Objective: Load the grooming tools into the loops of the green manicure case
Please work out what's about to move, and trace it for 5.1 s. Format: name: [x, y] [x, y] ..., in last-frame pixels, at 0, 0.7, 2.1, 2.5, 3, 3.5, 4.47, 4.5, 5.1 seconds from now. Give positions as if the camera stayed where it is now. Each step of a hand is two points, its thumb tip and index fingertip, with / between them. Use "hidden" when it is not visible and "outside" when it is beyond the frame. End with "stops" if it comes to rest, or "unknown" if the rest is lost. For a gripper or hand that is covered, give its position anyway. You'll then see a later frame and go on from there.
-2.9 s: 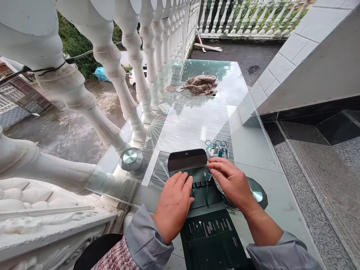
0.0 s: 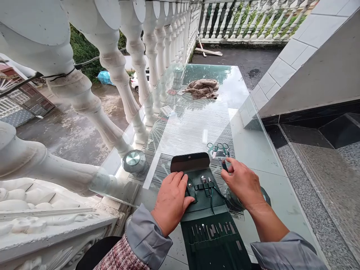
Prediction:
green manicure case: [206, 214] [206, 214] [209, 217] [205, 219] [206, 220] [207, 220] [206, 221] [206, 221] [213, 218]
large green nail clipper: [224, 166] [225, 169] [194, 184] [193, 188] [192, 194] [193, 197] [194, 197] [194, 197] [194, 194]
left hand: [191, 200]/[189, 178] [189, 193]/[196, 186] [201, 212]/[202, 208] [189, 190]/[192, 190] [182, 189]/[185, 189] [182, 190]/[187, 187] [187, 188]/[194, 182] [186, 186]/[194, 180] [205, 212]/[213, 212]
right hand: [226, 169]/[225, 160] [222, 170]/[221, 167] [196, 178]/[189, 174] [195, 182]/[187, 178] [194, 188]/[185, 191] [199, 191]/[193, 191] [200, 195]/[194, 196] [200, 195]/[194, 193] [239, 161]/[233, 156]

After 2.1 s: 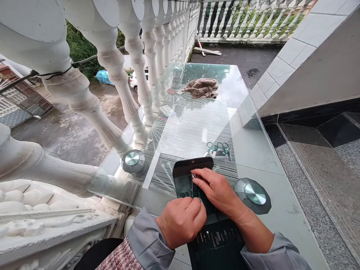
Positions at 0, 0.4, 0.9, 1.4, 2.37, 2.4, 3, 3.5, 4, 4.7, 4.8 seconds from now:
large green nail clipper: [194, 184] [194, 189] [193, 195] [193, 197] [194, 198] [194, 198] [194, 195] stops
small nail clipper: [229, 154] [229, 154] [229, 154] [229, 154] [229, 154] [229, 154] [229, 154] [233, 161] [230, 167] [203, 181] [202, 182]
left hand: [202, 212]/[203, 208] [189, 190]/[193, 190] [182, 189]/[185, 189] [182, 190]/[187, 187] [187, 188]/[194, 182] [186, 186]/[194, 180] [206, 212]/[214, 213] [206, 213]/[210, 212] [215, 235]/[216, 223] [209, 226]/[211, 216] [209, 226]/[212, 217]
right hand: [196, 178]/[190, 174] [195, 182]/[187, 178] [194, 188]/[185, 191] [199, 192]/[194, 191] [200, 196]/[195, 196] [200, 195]/[194, 193] [240, 161]/[233, 155] [235, 164]/[232, 164] [231, 166]/[228, 156] [204, 180]/[198, 175] [204, 180]/[197, 174]

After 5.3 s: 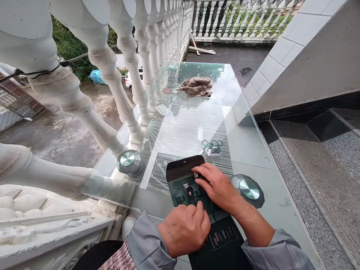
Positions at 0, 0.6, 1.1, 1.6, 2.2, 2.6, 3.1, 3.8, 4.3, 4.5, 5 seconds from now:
small nail clipper: [196, 178] [195, 180] [196, 184] [200, 186] stops
small green scissors: [206, 145] [206, 145] [206, 145] [206, 145] [206, 145] [211, 150] [214, 153] [221, 157] [230, 158] [223, 190] [204, 188]
left hand: [203, 222]/[207, 213] [203, 222]/[206, 213] [204, 222]/[207, 213] [204, 225]/[207, 214] [205, 224]/[208, 213] [204, 223]/[207, 213] [201, 215]/[204, 205] [195, 204]/[198, 198] [201, 202]/[203, 191] [206, 209]/[200, 182] [195, 196]/[201, 197]
right hand: [199, 178]/[192, 172] [196, 177]/[191, 173] [195, 175]/[196, 185] [232, 153]/[225, 153] [216, 155]/[210, 147] [214, 156]/[210, 157] [216, 158]/[215, 157] [218, 163]/[221, 156] [233, 159]/[234, 161] [220, 186]/[222, 191] [205, 187]/[203, 185]

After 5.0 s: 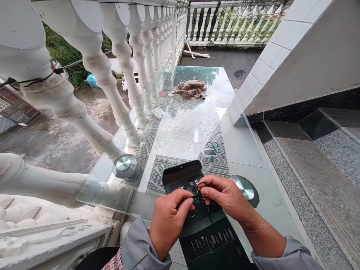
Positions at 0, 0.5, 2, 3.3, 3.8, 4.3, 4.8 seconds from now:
green manicure case: [202, 219] [202, 219] [202, 212] [201, 211] [203, 214] [203, 214] [202, 218]
small green scissors: [198, 191] [210, 175] [189, 181] [190, 189] stops
left hand: [190, 199]/[196, 200] [221, 248]/[214, 225] [201, 231]/[204, 219] [201, 230]/[205, 219] [196, 221]/[200, 212] stops
right hand: [199, 190]/[198, 188] [213, 166]/[212, 161] [185, 171]/[184, 170] [191, 174]/[183, 180] [194, 179]/[186, 180] [194, 185]/[184, 179] [214, 158]/[211, 155]

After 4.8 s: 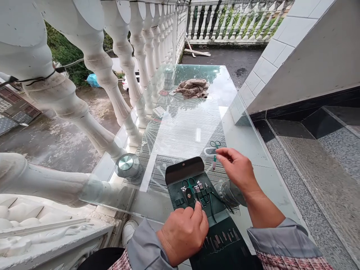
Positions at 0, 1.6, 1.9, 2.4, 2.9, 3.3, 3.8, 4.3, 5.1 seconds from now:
green manicure case: [208, 215] [208, 215] [208, 215] [197, 221] [196, 221] [197, 220] [197, 220] [197, 221] [197, 217]
short green-handled nail file: [214, 162] [279, 171] [235, 166] [177, 192] stops
left hand: [201, 221]/[204, 213] [218, 249]/[219, 239] [217, 253]/[218, 242] [205, 255]/[206, 240] [198, 248]/[200, 232] stops
right hand: [217, 157]/[214, 154] [280, 159]/[285, 158] [240, 159]/[242, 154] [178, 182]/[175, 179] [176, 182]/[172, 181] [175, 182]/[172, 182] [176, 182]/[171, 183] [175, 183]/[174, 183] [175, 182]/[171, 183]

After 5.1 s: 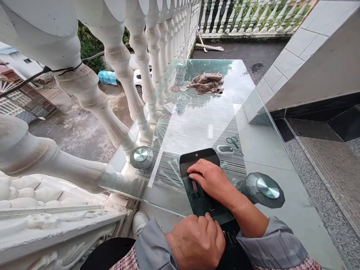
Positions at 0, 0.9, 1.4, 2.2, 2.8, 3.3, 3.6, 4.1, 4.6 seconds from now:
short green-handled nail file: [195, 186] [195, 188] [195, 189] [197, 194] stops
small green scissors: [232, 141] [232, 141] [232, 141] [232, 141] [232, 141] [226, 145] [225, 149] [228, 156] [224, 157]
left hand: [217, 238]/[219, 224] [216, 236]/[218, 224] [216, 234]/[218, 222] [216, 235]/[219, 224] [217, 234]/[220, 223] [217, 236]/[221, 223] [217, 234]/[221, 223] [224, 219]/[226, 215] [233, 221]/[232, 214]
right hand: [191, 174]/[187, 175] [191, 177]/[185, 177] [194, 179]/[185, 179] [248, 146]/[251, 136] [239, 155]/[232, 152] [237, 153]/[238, 158] [233, 154]/[231, 156] [239, 164]/[234, 164] [230, 160]/[230, 163]

